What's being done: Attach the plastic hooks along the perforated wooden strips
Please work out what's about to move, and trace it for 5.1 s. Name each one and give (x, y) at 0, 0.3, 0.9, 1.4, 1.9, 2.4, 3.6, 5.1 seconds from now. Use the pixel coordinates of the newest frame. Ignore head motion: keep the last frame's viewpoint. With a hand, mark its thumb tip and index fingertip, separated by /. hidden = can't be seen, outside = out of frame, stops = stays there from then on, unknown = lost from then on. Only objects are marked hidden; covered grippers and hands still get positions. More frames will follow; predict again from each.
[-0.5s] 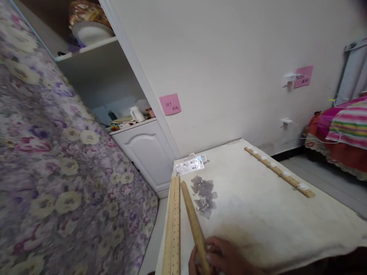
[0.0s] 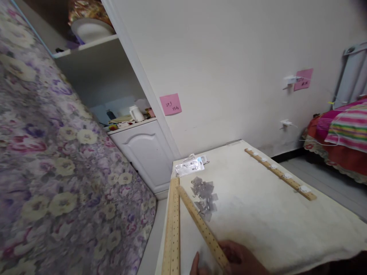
perforated wooden strip: (204, 229) (221, 228) (246, 226) (251, 229) (260, 235) (262, 236) (255, 233) (256, 233)

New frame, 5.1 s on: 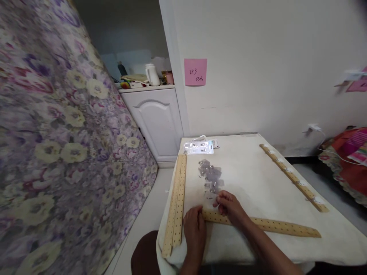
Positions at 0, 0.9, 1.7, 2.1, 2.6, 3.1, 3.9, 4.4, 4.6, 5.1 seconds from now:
perforated wooden strip: (258, 224) (265, 225) (263, 234) stops
clear plastic hook: (216, 202) (221, 218) (208, 226) (220, 232) (213, 218) (209, 214) (208, 209) stops
left hand: (200, 214)/(203, 208) (205, 215)/(207, 228) (199, 223)/(200, 235) (214, 225)/(212, 237) (201, 224)/(200, 218) (204, 224)/(204, 220) stops
right hand: (216, 197)/(219, 201) (222, 212)/(220, 212) (245, 233)/(239, 222) (219, 222)/(216, 216) (212, 208)/(210, 207) (210, 207)/(207, 207) (208, 213)/(207, 206) stops

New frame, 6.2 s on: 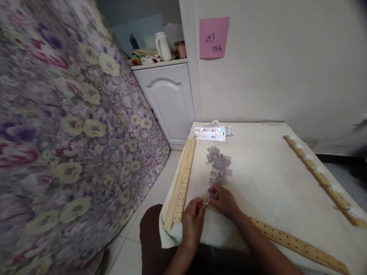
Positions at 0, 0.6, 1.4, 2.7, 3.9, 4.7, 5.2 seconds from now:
perforated wooden strip: (266, 230) (266, 230) (262, 228) (235, 220) stops
clear plastic hook: (206, 199) (208, 201) (199, 189) stops
clear plastic hook: hidden hidden hidden (219, 179) (221, 218) (214, 203) (211, 194)
left hand: (203, 205)/(203, 201) (203, 207)/(203, 201) (198, 205)/(200, 200) (198, 206)/(200, 202) (221, 218)/(223, 221) (212, 206)/(211, 214) (205, 197)/(206, 206)
right hand: (211, 200)/(210, 193) (214, 196)/(213, 190) (257, 231)/(254, 224) (222, 184)/(220, 179) (225, 223)/(226, 225) (220, 201)/(220, 201) (216, 193)/(214, 192)

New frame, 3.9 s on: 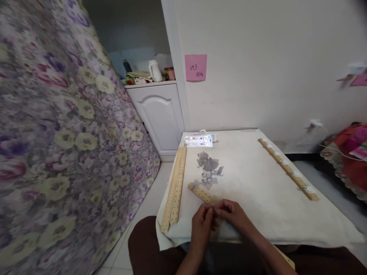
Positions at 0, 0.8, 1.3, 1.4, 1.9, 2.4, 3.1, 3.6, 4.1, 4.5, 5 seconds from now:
clear plastic hook: (213, 209) (206, 199) (203, 193) stops
left hand: (213, 208)/(215, 212) (205, 201)/(205, 209) (199, 196)/(200, 204) (199, 197)/(200, 204) (199, 195)/(200, 203) stops
right hand: (216, 211)/(218, 213) (211, 196)/(212, 197) (208, 191)/(207, 191) (208, 192)/(207, 192) (207, 191)/(207, 191) (207, 191)/(207, 191) (208, 191)/(208, 191) (208, 191)/(208, 191) (206, 191)/(208, 191) stops

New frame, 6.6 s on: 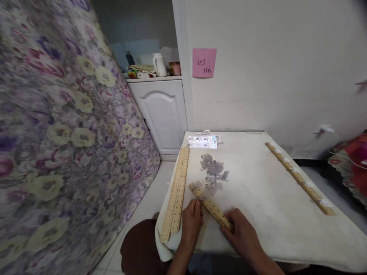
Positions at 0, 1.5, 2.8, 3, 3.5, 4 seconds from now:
clear plastic hook: hidden (225, 188) (213, 205) stops
left hand: (200, 201)/(202, 212) (202, 202)/(203, 213) (210, 221)/(212, 209) stops
right hand: (226, 229)/(226, 222) (230, 188)/(230, 189) (217, 201)/(214, 203) stops

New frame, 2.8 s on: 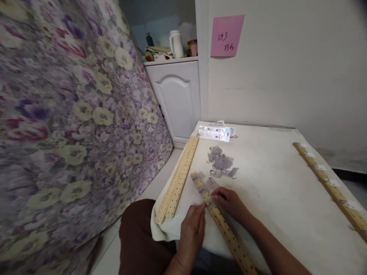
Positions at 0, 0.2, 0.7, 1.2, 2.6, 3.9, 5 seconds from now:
clear plastic hook: (216, 173) (216, 173) (216, 173) (216, 173) (216, 173) (212, 176) (240, 196)
right hand: (216, 197)/(213, 198) (216, 197)/(213, 199) (217, 197)/(213, 198) (217, 197)/(213, 198) (214, 199)/(215, 194) (215, 178)/(215, 180) (241, 192)/(241, 196)

